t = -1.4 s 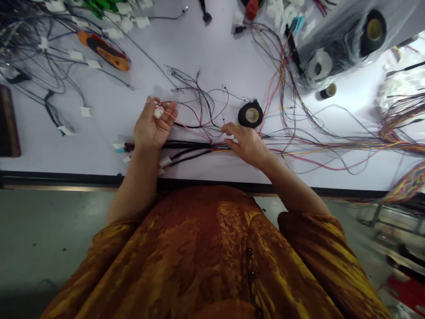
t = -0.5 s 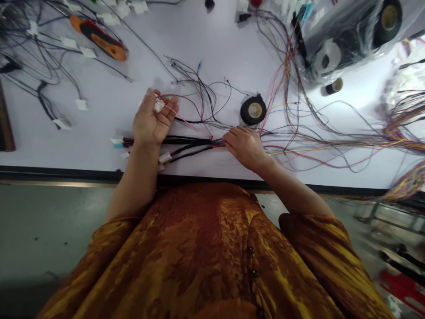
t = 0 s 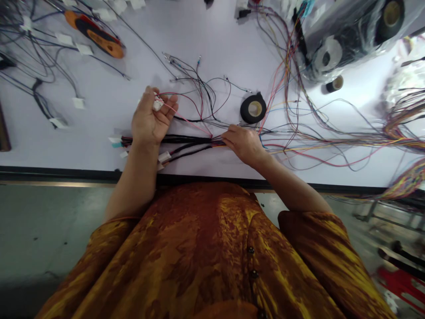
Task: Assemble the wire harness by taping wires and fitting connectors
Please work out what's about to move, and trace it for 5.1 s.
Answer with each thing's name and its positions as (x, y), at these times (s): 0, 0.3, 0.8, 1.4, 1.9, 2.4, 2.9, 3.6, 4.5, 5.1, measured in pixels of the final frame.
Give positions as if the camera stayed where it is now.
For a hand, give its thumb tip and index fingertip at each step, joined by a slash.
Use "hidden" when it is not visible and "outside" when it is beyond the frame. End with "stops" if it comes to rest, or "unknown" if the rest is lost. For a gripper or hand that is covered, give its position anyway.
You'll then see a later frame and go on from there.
small white plastic connector: (158, 104) (158, 104) (159, 104) (159, 103) (159, 104) (143, 99) (140, 100) (152, 97) (158, 98) (160, 99)
multicolored wire harness: (257, 142) (257, 142) (256, 141) (257, 142) (255, 141) (243, 143) (241, 139) (239, 136) (243, 136) (243, 137)
left hand: (145, 87)/(157, 91) (145, 88)/(157, 92) (146, 88)/(156, 92) (149, 87)/(156, 93) (150, 83)/(156, 93) (154, 86)/(159, 90) (153, 86)/(156, 97) (132, 72)/(154, 80) (138, 73)/(162, 84) (145, 75)/(164, 86)
right hand: (224, 138)/(224, 141) (224, 138)/(224, 139) (253, 133)/(251, 134) (277, 130)/(274, 128) (254, 115)/(247, 116) (174, 94)/(180, 111) (173, 101)/(173, 101) (172, 96)/(176, 106) (175, 102)/(177, 106) (176, 99)/(180, 109)

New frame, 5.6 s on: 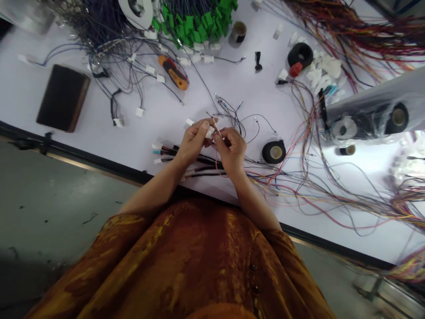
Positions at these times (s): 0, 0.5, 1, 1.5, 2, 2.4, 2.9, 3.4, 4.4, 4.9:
small white plastic connector: (210, 132) (207, 133) (207, 133) (207, 133) (211, 135) (214, 135) (197, 129) (193, 131) (199, 130) (202, 130)
multicolored wire harness: (267, 179) (268, 179) (267, 180) (267, 180) (267, 180) (269, 180) (273, 180) (277, 181) (274, 180) (272, 180)
left hand: (209, 121)/(217, 125) (204, 114)/(215, 123) (205, 116)/(215, 126) (205, 116)/(215, 126) (212, 121)/(218, 128) (215, 125)/(219, 129) (198, 116)/(204, 116) (194, 122)/(201, 114) (200, 116)/(206, 119) (202, 119)/(208, 123)
right hand: (215, 134)/(217, 143) (242, 120)/(231, 119) (222, 136)/(223, 142) (221, 136)/(221, 142) (219, 136)/(219, 142) (218, 138)/(218, 146) (261, 151)/(257, 151) (289, 172)/(283, 170) (231, 136)/(233, 138) (232, 146)/(231, 146)

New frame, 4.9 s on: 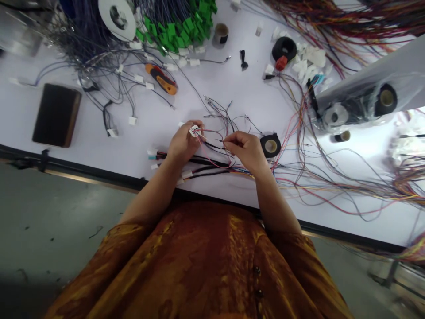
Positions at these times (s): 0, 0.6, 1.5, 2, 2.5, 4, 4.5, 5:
small white plastic connector: (195, 131) (198, 132) (203, 132) hidden hidden (212, 134) stops
multicolored wire harness: (268, 173) (265, 171) (265, 171) (268, 172) (267, 173) (273, 180) (266, 176) (271, 177)
left hand: (194, 120)/(199, 124) (193, 119)/(202, 127) (199, 121)/(207, 130) unknown
right hand: (226, 143)/(225, 144) (212, 136)/(212, 143) (207, 135)/(210, 143) (213, 140)/(213, 146) (287, 174)/(284, 172) (295, 176)/(279, 179) (272, 173)/(271, 176) (277, 178)/(277, 178)

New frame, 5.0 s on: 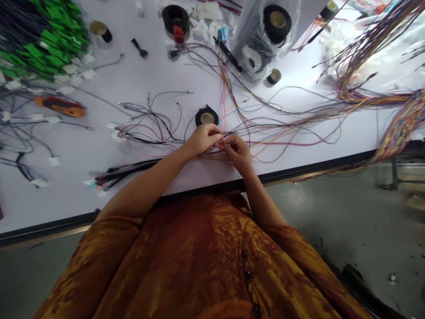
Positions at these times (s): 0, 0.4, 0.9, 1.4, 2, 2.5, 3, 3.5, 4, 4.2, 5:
multicolored wire harness: (219, 148) (220, 148) (217, 147) (216, 147) (216, 147) (215, 147) (210, 146) (216, 148) stops
thin wire with black plug: (174, 54) (174, 54) (174, 54) (174, 54) (163, 55) (152, 70) (140, 86) (129, 101) stops
left hand: (220, 137)/(223, 136) (224, 138)/(224, 139) (210, 106)/(213, 101) (219, 132)/(224, 131) (208, 116)/(208, 115) (157, 63)/(155, 62) (143, 64)/(145, 62) (205, 130)/(205, 127) (218, 135)/(221, 132) (223, 135)/(224, 132) (190, 94)/(196, 87)
right hand: (224, 145)/(225, 146) (224, 146)/(225, 147) (221, 146)/(222, 148) (224, 141)/(222, 147) (227, 142)/(224, 143) (226, 142)/(225, 144) (226, 141)/(225, 142) (226, 138)/(224, 137) (225, 136)/(228, 139) (225, 135)/(228, 137) (229, 134)/(233, 138)

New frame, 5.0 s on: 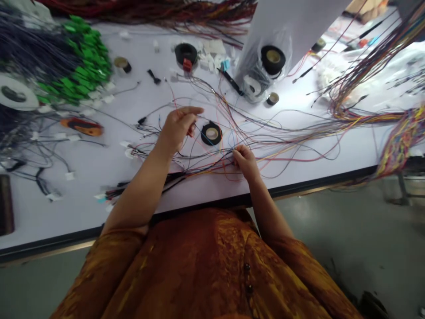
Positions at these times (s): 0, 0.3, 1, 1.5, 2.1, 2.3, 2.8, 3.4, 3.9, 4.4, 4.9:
small white plastic connector: (131, 152) (129, 153) (126, 153) (124, 153) (122, 149) (127, 151) (123, 152) (126, 152) (129, 152) (128, 153) (125, 153)
multicolored wire harness: (222, 162) (220, 160) (208, 166) (205, 162) (214, 160) (216, 161) (217, 161) (208, 160) (213, 161) (214, 160) (218, 160)
left hand: (197, 117)/(203, 112) (159, 90)/(160, 79) (86, 95)/(118, 102) (128, 154)/(128, 144) (116, 145)/(124, 140) (119, 147)/(130, 143) (118, 150)/(127, 142) (120, 149)/(127, 143) stops
right hand: (232, 151)/(236, 154) (232, 151)/(236, 154) (182, 149)/(183, 136) (100, 125)/(111, 136) (145, 158)/(148, 162) (148, 156)/(149, 161) (143, 156)/(147, 162) (124, 140)/(126, 140) (141, 159)/(142, 162) (141, 161)/(140, 165) (143, 159)/(146, 164)

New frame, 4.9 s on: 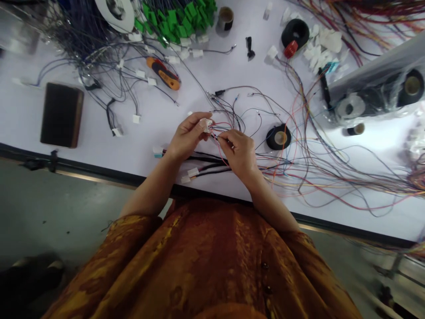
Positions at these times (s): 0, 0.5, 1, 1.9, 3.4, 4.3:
small white plastic connector: (207, 125) (207, 128) (204, 125) (197, 123) (196, 129) (197, 133)
thin wire with black plug: (220, 93) (220, 93) (220, 93) (220, 93) (251, 141) (204, 121)
left hand: (209, 120)/(211, 118) (211, 124)/(213, 121) (208, 125)/(208, 120) (205, 107)/(207, 104) (200, 104)/(206, 113) (202, 107)/(206, 122)
right hand: (220, 139)/(218, 144) (221, 138)/(220, 144) (217, 138)/(215, 146) (230, 108)/(228, 100) (263, 123)/(257, 128) (254, 119)/(259, 112)

